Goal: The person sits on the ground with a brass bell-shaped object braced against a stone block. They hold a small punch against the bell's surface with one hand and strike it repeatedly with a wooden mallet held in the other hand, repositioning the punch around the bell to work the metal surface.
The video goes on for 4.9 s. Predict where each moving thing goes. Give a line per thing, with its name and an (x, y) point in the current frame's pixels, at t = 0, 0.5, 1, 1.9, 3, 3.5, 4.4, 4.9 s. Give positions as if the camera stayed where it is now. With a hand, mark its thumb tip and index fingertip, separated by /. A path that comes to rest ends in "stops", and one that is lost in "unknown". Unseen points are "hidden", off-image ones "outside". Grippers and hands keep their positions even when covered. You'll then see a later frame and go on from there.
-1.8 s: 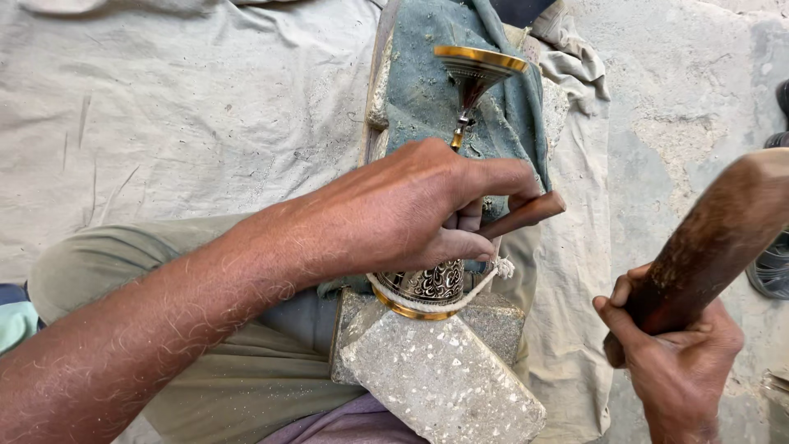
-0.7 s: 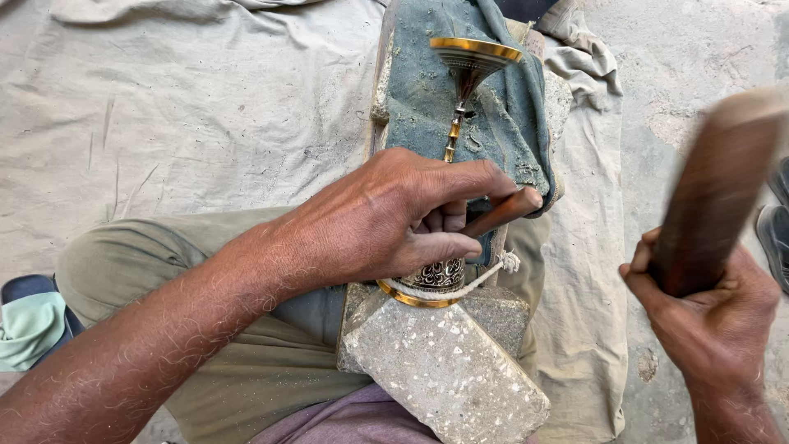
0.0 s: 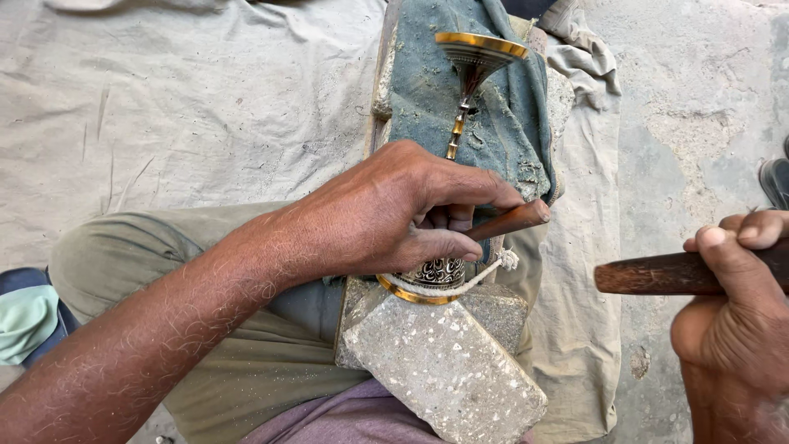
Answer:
wooden mallet: (697, 274) (532, 288) (544, 399) hidden (600, 315) (703, 346) (703, 314) (708, 345)
small wooden-handled punch: (505, 223) (371, 235) (430, 303) (421, 241) (499, 299) (502, 286) (494, 270) (487, 269)
engraved brass bell-shaped goblet: (434, 264) (434, 264) (467, 264) (416, 170) stops
left hand: (473, 261)/(525, 207) (379, 264)/(384, 213) (394, 325)/(417, 283) (417, 288)/(427, 226) (464, 317)/(513, 286) (469, 301)/(512, 268) (463, 302)/(513, 246) (454, 294)/(506, 240)
right hand: (681, 244)/(694, 234) (531, 331)/(547, 307) (459, 305)/(459, 275) (485, 369)/(516, 308) (593, 360)/(609, 338) (612, 360)/(641, 335) (618, 343)/(639, 330) (625, 340)/(651, 322)

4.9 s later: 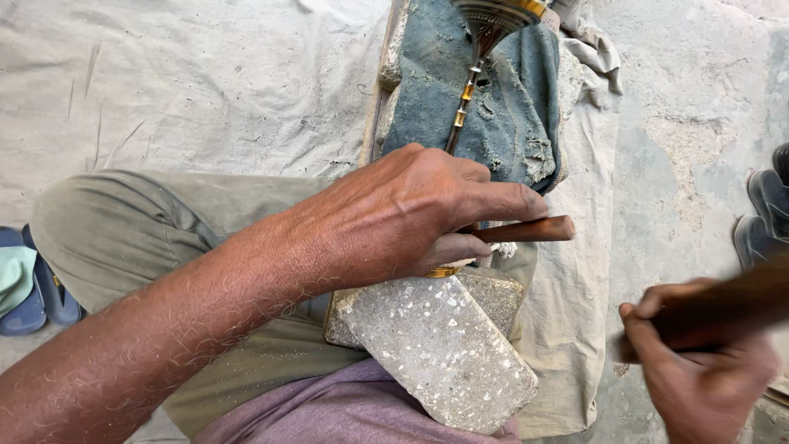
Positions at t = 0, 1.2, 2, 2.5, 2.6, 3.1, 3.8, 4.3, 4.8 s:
wooden mallet: (715, 312) (600, 250) (699, 211) (716, 295) (707, 301) (736, 240) (734, 261) (611, 182) (751, 260)
small wooden-handled punch: (523, 231) (513, 232) (520, 222) (543, 202) (536, 206) (540, 217) (539, 209) (537, 208) (538, 202)
left hand: (488, 254)/(543, 203) (478, 249)/(539, 220) (482, 247)/(536, 202) (512, 245)/(566, 166) (516, 244)/(568, 170) (503, 247)/(557, 200) (502, 249)/(552, 182) (500, 250)/(549, 186) (504, 240)/(556, 174)
right hand: (634, 312)/(660, 294) (632, 304)/(637, 276) (632, 268)/(662, 254) (623, 283)/(654, 266) (631, 294)/(676, 271) (620, 272)/(650, 248) (638, 255)/(687, 228) (626, 244)/(635, 230) (657, 246)/(721, 214)

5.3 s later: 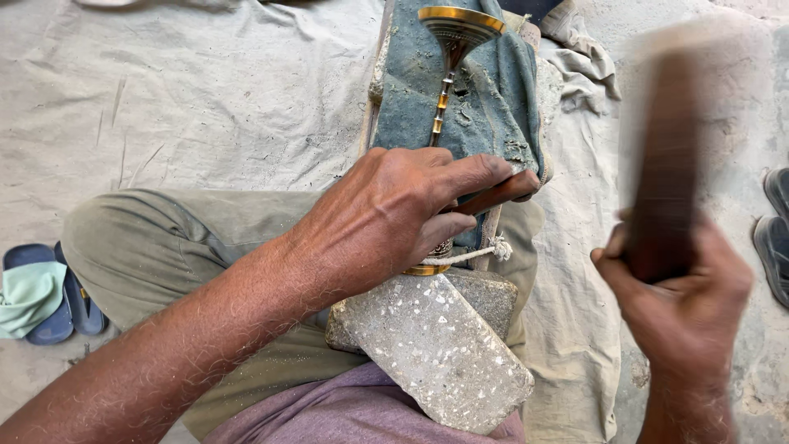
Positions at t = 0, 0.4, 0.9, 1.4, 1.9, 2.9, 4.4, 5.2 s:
wooden mallet: (668, 166) (694, 251) (704, 232) (662, 193) (648, 238) (631, 295) (529, 413) (529, 413)
small wooden-handled punch: (496, 195) (493, 193) (486, 191) (488, 190) (478, 227) (361, 178) (413, 265) (426, 282)
engraved brass bell-shaped goblet: (435, 138) (435, 138) (435, 138) (435, 138) (435, 138) (435, 138) (421, 208) (423, 206)
left hand: (474, 233)/(520, 172) (468, 232)/(501, 167) (464, 233)/(499, 164) (476, 230)/(502, 151) (456, 261)/(485, 215) (390, 223)/(401, 150) (364, 275)/(396, 240) (380, 301)/(420, 255)
right hand: (599, 255)/(624, 234) (638, 245)/(690, 214) (629, 258)/(658, 230) (605, 271)/(626, 244) (592, 298)/(605, 287) (547, 326)/(571, 307) (431, 243)/(470, 209) (419, 250)/(474, 196)

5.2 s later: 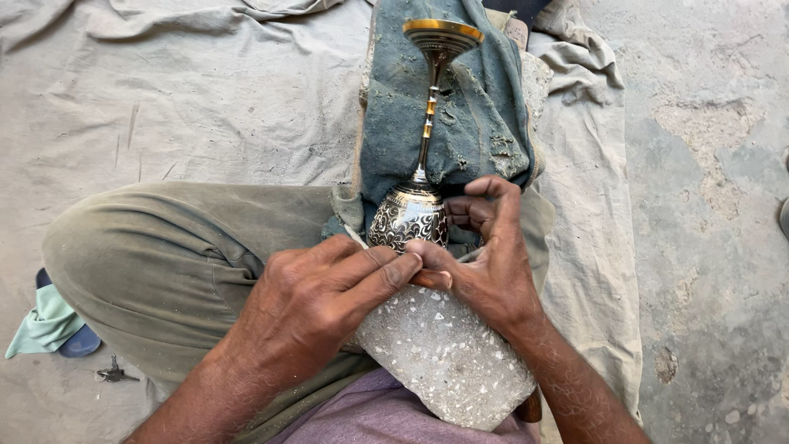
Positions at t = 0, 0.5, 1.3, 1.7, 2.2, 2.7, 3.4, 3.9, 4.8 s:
wooden mallet: (529, 401) (529, 401) (618, 275) (673, 163) (593, 114) (637, 122) (601, 166) (682, 154) (687, 191)
small wooden-handled punch: (422, 277) (381, 270) (422, 157) (457, 143) (484, 156) (482, 158) (488, 161) (491, 165) (494, 171)
engraved brass bell-shaped goblet: (413, 203) (411, 205) (418, 235) stops
left hand: (378, 298)/(414, 251) (343, 288)/(362, 255) (429, 205)/(425, 154) (453, 191)/(458, 133) (476, 195)/(503, 121) (467, 201)/(482, 137) (469, 203)/(501, 139) (465, 208)/(501, 142) (470, 202)/(511, 151)
right hand: (417, 247)/(468, 192) (447, 242)/(462, 222) (575, 343)/(630, 274) (583, 269)/(602, 241) (612, 218)/(618, 191) (633, 230)/(625, 190) (620, 239)/(627, 208) (615, 238)/(636, 216) (598, 251)/(615, 234)

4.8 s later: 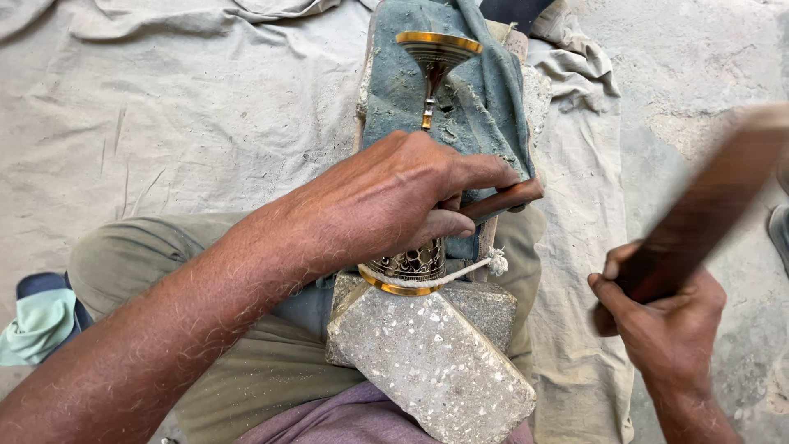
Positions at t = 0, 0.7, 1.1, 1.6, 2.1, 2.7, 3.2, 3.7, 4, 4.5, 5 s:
wooden mallet: (690, 222) (698, 259) (701, 248) (683, 282) (624, 248) (647, 179) (646, 197) (576, 222) (617, 220) (667, 226) (586, 236)
small wooden-handled punch: (499, 201) (504, 207) (505, 208) (505, 193) (495, 173) (500, 183) (506, 189) (505, 194) (508, 196) (511, 201) (513, 207)
left hand: (474, 231)/(517, 182) (475, 239)/(527, 176) (472, 233)/(526, 180) (477, 230)/(523, 172) (478, 217)/(492, 171) (481, 221)/(500, 168) (484, 225)/(512, 169) (484, 219)/(515, 176) (477, 219)/(522, 175) (482, 233)/(532, 183) (480, 236)/(529, 183)
right hand: (599, 273)/(616, 257) (603, 284)/(618, 273) (606, 274)/(623, 264) (624, 266)/(666, 256) (585, 275)/(602, 246) (598, 254)/(612, 220) (587, 278)/(596, 257) (584, 286)/(587, 269) (573, 279)/(592, 252) (579, 282)/(600, 261) (557, 300)/(570, 285)

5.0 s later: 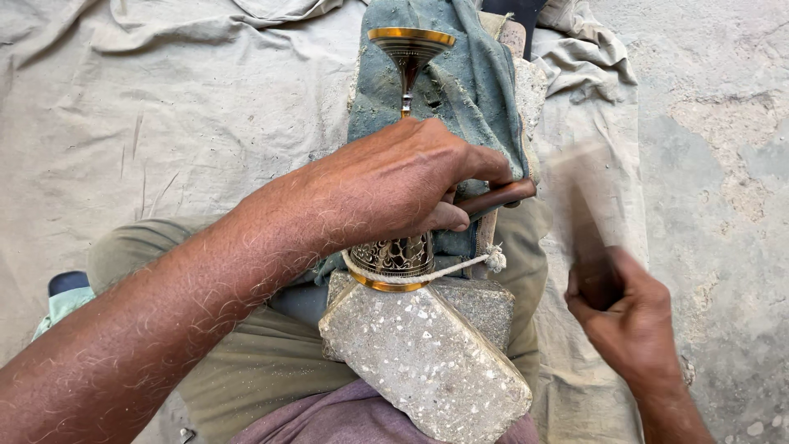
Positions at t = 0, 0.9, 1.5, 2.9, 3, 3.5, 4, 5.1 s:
wooden mallet: (589, 228) (657, 247) (596, 251) (679, 211) (707, 236) (511, 118) (468, 138) (449, 131)
small wooden-handled punch: (494, 199) (493, 188) (497, 193) (345, 189) (343, 196) (352, 205) (364, 206) (377, 199)
left hand: (461, 230)/(511, 173) (459, 221)/(501, 171) (468, 225)/(505, 178) (381, 221)/(345, 167) (381, 224)/(339, 180) (385, 232)/(340, 176) (395, 232)/(355, 176) (396, 232)/(369, 169)
right hand: (560, 296)/(572, 281) (561, 289)/(587, 269) (553, 299)/(570, 275) (615, 257)/(650, 209) (637, 257)/(690, 171) (663, 170)/(623, 87) (616, 163)/(577, 108) (579, 179)/(573, 148)

